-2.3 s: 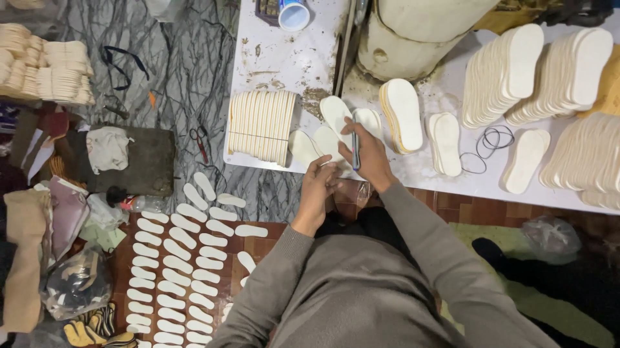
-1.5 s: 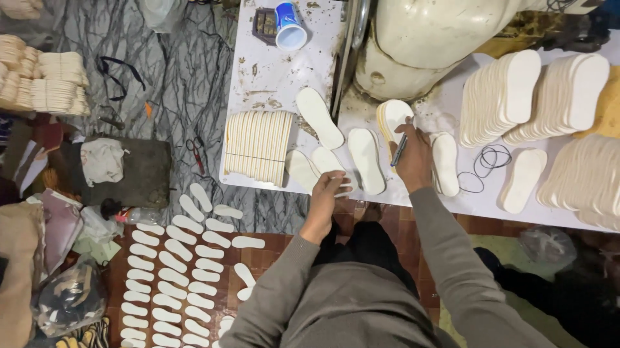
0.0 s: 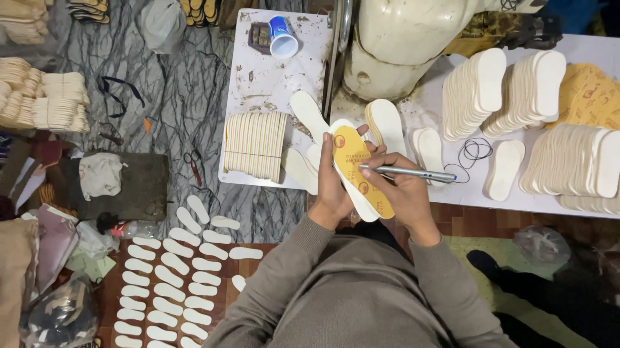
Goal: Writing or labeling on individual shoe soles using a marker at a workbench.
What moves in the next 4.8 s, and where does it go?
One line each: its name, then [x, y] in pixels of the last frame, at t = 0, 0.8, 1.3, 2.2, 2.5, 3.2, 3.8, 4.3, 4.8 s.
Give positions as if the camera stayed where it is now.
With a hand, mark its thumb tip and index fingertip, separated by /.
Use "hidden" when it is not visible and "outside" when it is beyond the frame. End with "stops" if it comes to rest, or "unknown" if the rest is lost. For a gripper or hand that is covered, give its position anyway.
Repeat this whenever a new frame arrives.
silver marker pen with blue end: [412, 173] [416, 180] [409, 187] [418, 189] [418, 188] [421, 188] [425, 192] [368, 203] [344, 203]
small bunch of white insoles with yellow backs: [356, 172] [348, 171] [348, 171] [360, 168] [361, 169] [360, 169] [358, 171] [336, 179] [321, 175]
left hand: [326, 135]/[365, 126] [314, 135]/[359, 124] [317, 137]/[360, 124] [354, 142]/[366, 135] [355, 145]/[375, 137] [354, 145]/[374, 136] [351, 145]/[372, 137] [293, 153]/[327, 148] [284, 154]/[314, 145]
right hand: [361, 171]/[368, 165] [361, 173]/[373, 177] [357, 175]/[368, 177] [367, 173]/[379, 178] [368, 172]/[380, 178] [370, 170]/[383, 175] [373, 175]/[386, 182] [344, 201]/[351, 187] [319, 206]/[318, 184]

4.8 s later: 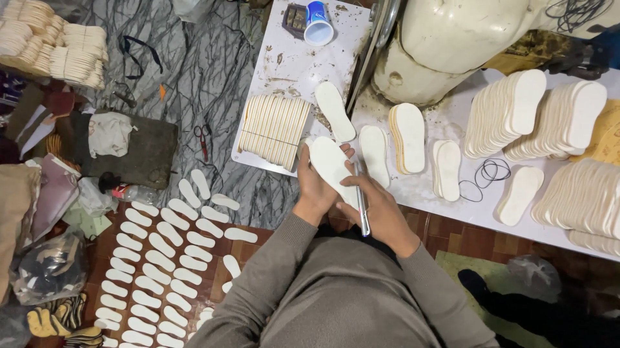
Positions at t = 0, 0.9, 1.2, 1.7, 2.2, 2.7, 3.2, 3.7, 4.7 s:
silver marker pen with blue end: [361, 203] [402, 134] [411, 147] [399, 196] [426, 200] [466, 202] [509, 223] [598, 237] outside
small bunch of white insoles with yellow backs: [409, 136] [405, 123] [410, 131] [368, 155] [374, 186] [413, 188] [442, 180] [500, 193] [568, 184]
left hand: [306, 143]/[337, 139] [312, 156]/[328, 157] [332, 151]/[346, 152] [360, 145]/[358, 136] [340, 139]/[384, 138] [401, 135]/[440, 139] [436, 130]/[480, 134] [500, 132]/[554, 139] [611, 160]/[615, 146]
right hand: [336, 202]/[339, 179] [393, 128]/[403, 115] [403, 145]/[412, 130] [367, 182]/[379, 177] [412, 172]/[406, 170] [416, 188]/[426, 185] [454, 192]/[465, 196] [527, 201]/[546, 213] [616, 201]/outside

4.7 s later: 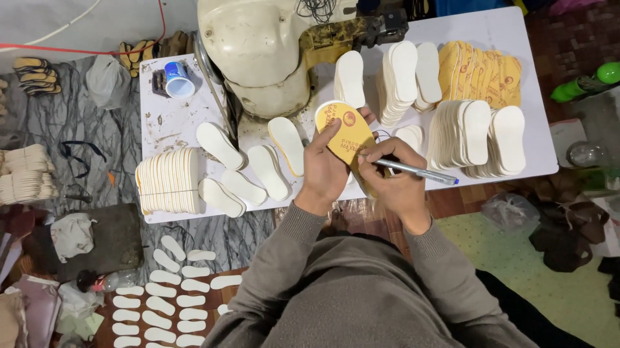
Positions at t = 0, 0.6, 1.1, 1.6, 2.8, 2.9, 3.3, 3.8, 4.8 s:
silver marker pen with blue end: [412, 170] [419, 160] [336, 210] [340, 204] [285, 158] [282, 173] [281, 181] [275, 164] [277, 166]
small bunch of white insoles with yellow backs: [351, 147] [348, 154] [303, 195] [321, 182] [369, 167] stops
small bunch of white insoles with yellow backs: [288, 145] [288, 145] [288, 145] [288, 145] [266, 145] [265, 161] [266, 166] [269, 170] [259, 169]
left hand: [340, 122]/[349, 107] [333, 125]/[346, 112] [259, 177]/[289, 164] [291, 157]/[317, 155] [240, 134]/[235, 137] [236, 137]/[234, 137] [204, 149]/[231, 138] [214, 153]/[244, 135] [191, 146]/[232, 125]
right hand: [356, 154]/[370, 159] [363, 160]/[373, 159] [316, 211]/[316, 193] [313, 204]/[320, 190] [263, 159]/[270, 153] [254, 166]/[265, 165] [256, 167]/[263, 169] [248, 153]/[246, 170] [234, 170]/[245, 172]

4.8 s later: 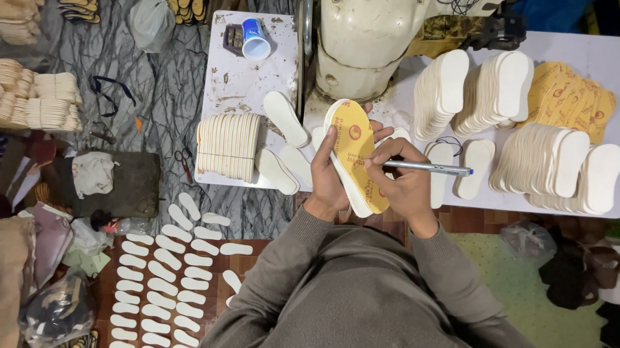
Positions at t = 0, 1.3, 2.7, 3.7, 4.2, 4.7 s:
silver marker pen with blue end: [423, 166] [430, 162] [416, 203] [367, 144] [398, 176] [396, 162]
small bunch of white insoles with yellow backs: [355, 158] [360, 149] [390, 164] [330, 147] hidden hidden
small bunch of white insoles with yellow backs: [358, 119] [358, 119] [358, 119] [357, 126] [345, 151] [344, 164]
left hand: [331, 125]/[368, 110] [353, 115]/[359, 106] [367, 135]/[389, 129] [332, 158]/[333, 155] [313, 141]/[319, 132] [311, 131]/[345, 121]
right hand: [367, 159]/[381, 164] [371, 153]/[386, 157] [380, 191]/[393, 184] [358, 144]/[362, 133] [377, 161]/[380, 160] [390, 138]/[353, 154]

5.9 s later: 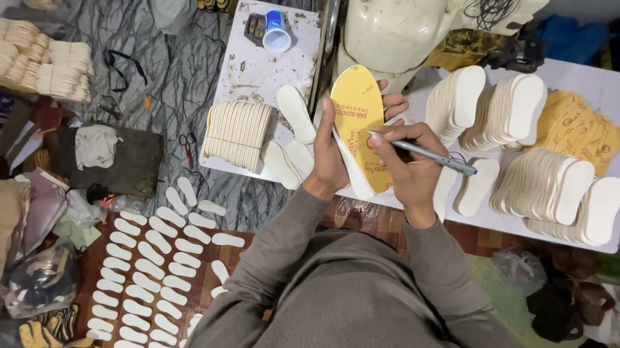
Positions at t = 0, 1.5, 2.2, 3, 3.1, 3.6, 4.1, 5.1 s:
silver marker pen with blue end: [426, 154] [424, 180] [435, 159] [384, 187] [393, 182] [418, 178] [400, 155] [404, 173]
small bunch of white insoles with yellow backs: [360, 130] [354, 130] [351, 136] [363, 158] [375, 160] [410, 156] [389, 135] [372, 121]
small bunch of white insoles with yellow backs: [366, 125] [366, 125] [366, 125] [366, 125] [366, 125] [365, 128] [359, 132] [360, 144]
left hand: [326, 100]/[383, 82] [340, 95]/[374, 87] [334, 98]/[365, 90] [341, 135]/[369, 135] [357, 126]/[376, 128] [379, 128]/[357, 104] [371, 124]/[345, 105] [338, 123]/[353, 118]
right hand: [374, 134]/[388, 141] [359, 146]/[376, 157] [371, 147]/[387, 150] [349, 182]/[365, 163] [366, 175]/[377, 166] [398, 170]/[406, 164] [380, 144]/[389, 137] [378, 160]/[384, 153]

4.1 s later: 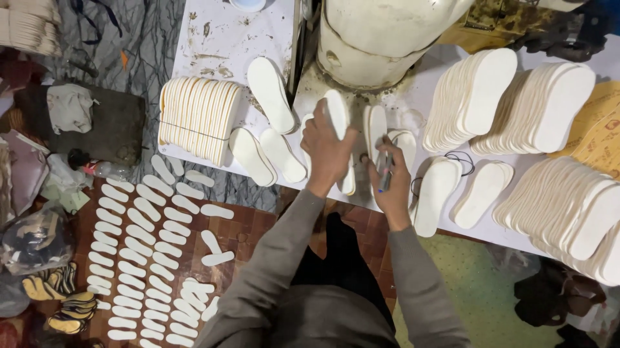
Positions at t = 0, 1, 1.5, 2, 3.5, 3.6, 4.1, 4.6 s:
silver marker pen with blue end: [387, 171] [376, 225] [353, 250] [392, 306] [384, 277] [388, 269] [427, 285] [382, 265]
small bunch of white insoles with yellow backs: [376, 145] [346, 140] [346, 140] hidden hidden hidden hidden hidden
small bunch of white insoles with yellow backs: [339, 137] [321, 181] [307, 199] [314, 198] [292, 223] [290, 222] [322, 191] [311, 200]
left hand: [353, 130]/[323, 101] [288, 156]/[317, 139] [271, 158]/[329, 134] [270, 151]/[333, 119] [236, 181]/[320, 143] [236, 180]/[318, 142] [286, 150]/[306, 137] [289, 161]/[311, 129]
right hand: [364, 155]/[376, 147] [344, 204]/[353, 194] [301, 235]/[323, 209] [387, 273]/[353, 211] [302, 218]/[318, 231] [316, 215]/[327, 229] [347, 234]/[368, 246] [318, 219]/[328, 237]

